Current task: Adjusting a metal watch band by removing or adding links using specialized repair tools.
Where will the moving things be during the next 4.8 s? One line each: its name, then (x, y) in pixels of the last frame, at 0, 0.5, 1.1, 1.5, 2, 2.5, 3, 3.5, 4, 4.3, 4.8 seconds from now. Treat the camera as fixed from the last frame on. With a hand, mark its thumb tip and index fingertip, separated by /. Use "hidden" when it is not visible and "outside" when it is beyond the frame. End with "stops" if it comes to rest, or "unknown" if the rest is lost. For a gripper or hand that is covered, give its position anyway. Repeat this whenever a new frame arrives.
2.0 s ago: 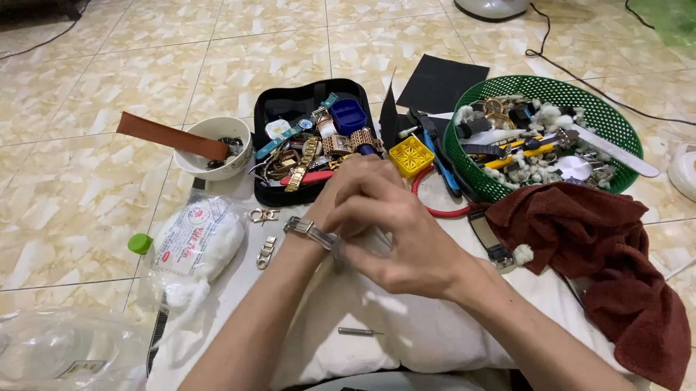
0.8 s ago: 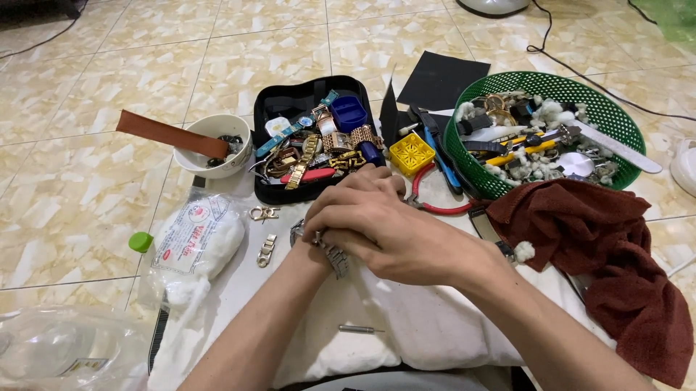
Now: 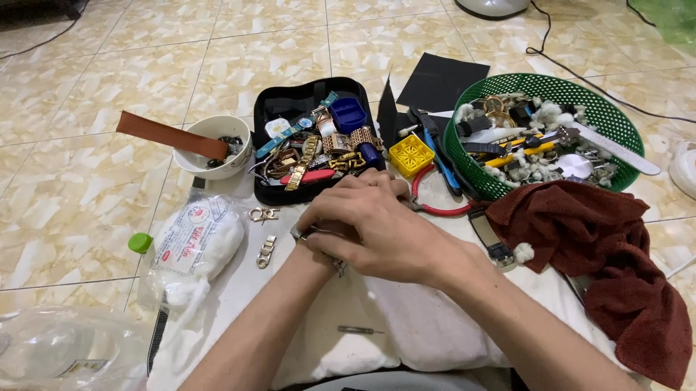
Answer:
silver metal watch band: (313, 239) (317, 244) (326, 256) (310, 261) hidden hidden hidden (271, 257) (299, 262) (319, 267) (274, 261)
left hand: (395, 202)/(398, 195) (405, 204)/(402, 202) (408, 212)/(407, 199) (416, 213)/(404, 205) (422, 210)/(418, 207) (401, 196)/(397, 196) (389, 194)/(386, 193) (366, 172)/(364, 176) (357, 171)/(355, 171) (361, 175)/(359, 171) (372, 186)/(365, 179)
right hand: (314, 244)/(303, 236) (313, 250)/(305, 241) (303, 236)/(311, 244) (290, 231)/(310, 254) (277, 246)/(308, 258) (277, 247)/(294, 253) (259, 248)/(276, 252) (328, 268)/(335, 257) (322, 278)/(326, 272) (323, 279)/(333, 270) (279, 254)/(296, 242)

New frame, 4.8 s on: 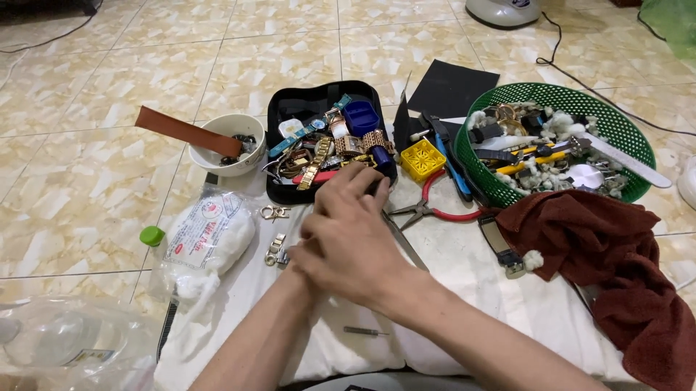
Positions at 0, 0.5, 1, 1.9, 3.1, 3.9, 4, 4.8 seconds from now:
silver metal watch band: (286, 258) (286, 256) (287, 253) (305, 240) (301, 253) (293, 257) (293, 259) (304, 252)
left hand: (383, 188)/(377, 181) (390, 186)/(381, 185) (388, 186)/(381, 184) (370, 197)/(381, 182) (392, 190)/(382, 189) (385, 191)/(380, 189) (386, 192)/(380, 191) (391, 196)/(380, 190)
right hand: (292, 252)/(309, 241) (286, 250)/(293, 244) (298, 244)/(302, 252) (310, 213)/(306, 207) (302, 234)/(298, 239) (302, 261)/(304, 246) (299, 259)/(303, 244) (285, 243)/(298, 235)

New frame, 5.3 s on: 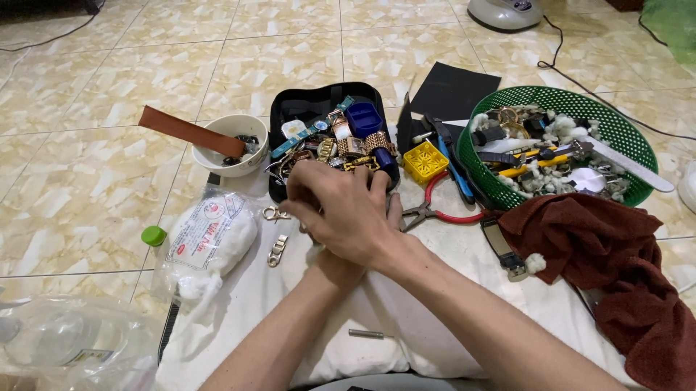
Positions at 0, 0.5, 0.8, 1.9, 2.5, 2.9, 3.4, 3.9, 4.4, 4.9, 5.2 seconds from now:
silver metal watch band: (314, 252) (318, 260) (321, 266) (314, 233) (380, 199) (373, 183) (381, 184) (406, 165) (406, 164) (410, 168) (399, 179)
left hand: (391, 202)/(377, 181) (394, 198)/(382, 187) (392, 199)/(382, 186) (376, 201)/(376, 189) (394, 194)/(398, 180) (367, 174)/(380, 177) (370, 169)/(391, 176) (386, 184)/(394, 177) (391, 190)/(385, 180) (393, 188)/(385, 181) (388, 190)/(379, 184)
right hand: (286, 208)/(292, 197) (298, 258)/(307, 255) (323, 279)/(309, 253) (344, 223)/(327, 208) (392, 174)/(390, 167) (396, 182)/(390, 158) (396, 167)/(389, 157) (437, 152)/(433, 147) (446, 146)/(443, 140) (441, 157)/(438, 147) (414, 182)/(421, 152)

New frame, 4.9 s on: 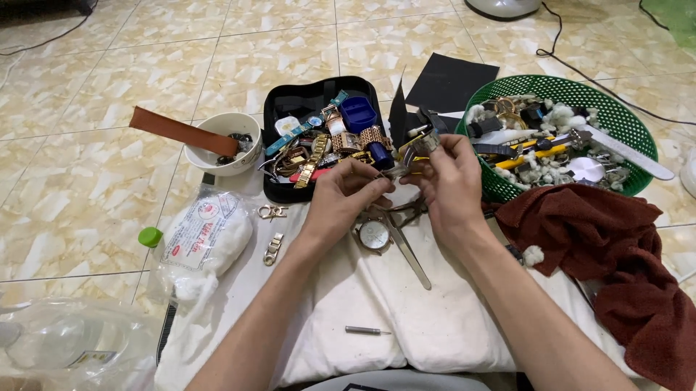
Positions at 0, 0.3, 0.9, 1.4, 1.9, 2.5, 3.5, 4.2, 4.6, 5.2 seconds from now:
silver metal watch band: (405, 163) (394, 174) (382, 176) (384, 171) (375, 171) (358, 175) (362, 176) (358, 175) (356, 175) (366, 168)
left hand: (389, 184)/(380, 177) (383, 185)/(374, 179) (379, 174)/(364, 164) (388, 184)/(375, 170) (377, 175)/(371, 164) (352, 157)/(351, 161) (346, 154)/(363, 151) (338, 153)/(356, 147) (332, 154)/(338, 144) (340, 151)/(357, 141)
right hand: (435, 151)/(433, 141) (409, 177)/(415, 146) (394, 182)/(396, 171) (390, 179)/(398, 163) (378, 180)/(377, 150) (386, 160)/(382, 144) (366, 183)/(367, 166) (365, 194)/(366, 177) (379, 197)/(378, 185) (371, 182)/(374, 174)

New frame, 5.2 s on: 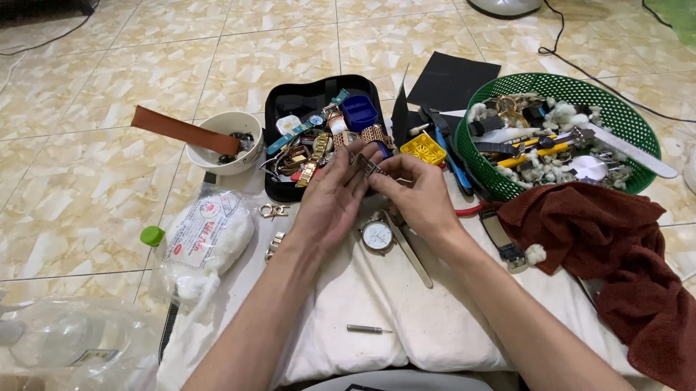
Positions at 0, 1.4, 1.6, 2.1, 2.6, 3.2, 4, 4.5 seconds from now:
silver metal watch band: (367, 166) (377, 166) (378, 170) (373, 172) (375, 165) (378, 166) (376, 176) (371, 183)
left hand: (341, 150)/(358, 139) (373, 173)/(364, 150) (378, 176)/(372, 155) (359, 180)/(364, 155) (364, 167)/(363, 155) (375, 173)/(365, 156) (362, 166)/(366, 159) (386, 187)/(382, 175)
right hand: (371, 180)/(374, 172) (390, 176)/(382, 157) (392, 177)/(383, 162) (384, 180)/(381, 160) (386, 174)/(381, 155) (385, 174)/(378, 156) (389, 171)/(380, 160) (385, 187)/(376, 185)

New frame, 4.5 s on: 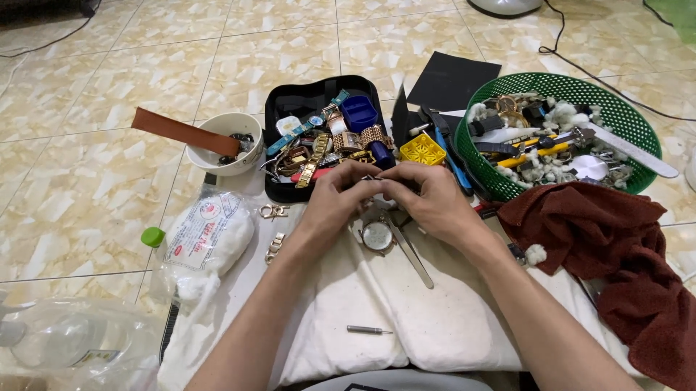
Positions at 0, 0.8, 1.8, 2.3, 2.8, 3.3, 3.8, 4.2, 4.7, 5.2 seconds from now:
silver metal watch band: (371, 182) (371, 189) (372, 189) (368, 186) (358, 185) (348, 185) (330, 204) (310, 250) (335, 262) (338, 261)
left hand: (385, 187)/(381, 174) (366, 189)/(374, 181) (377, 195)/(377, 184) (373, 185)/(371, 176) (354, 165)/(342, 158) (337, 160)/(325, 156) (317, 169)/(308, 164) (295, 172)/(288, 166) (390, 169)/(387, 169) (390, 171)/(383, 171)
right hand: (385, 187)/(375, 185) (387, 191)/(382, 197) (387, 194)/(380, 181) (386, 188)/(382, 181) (377, 193)/(375, 185) (368, 198)/(366, 185) (341, 227)/(338, 212) (340, 260)/(339, 247) (375, 282)/(364, 277) (376, 294)/(372, 298)

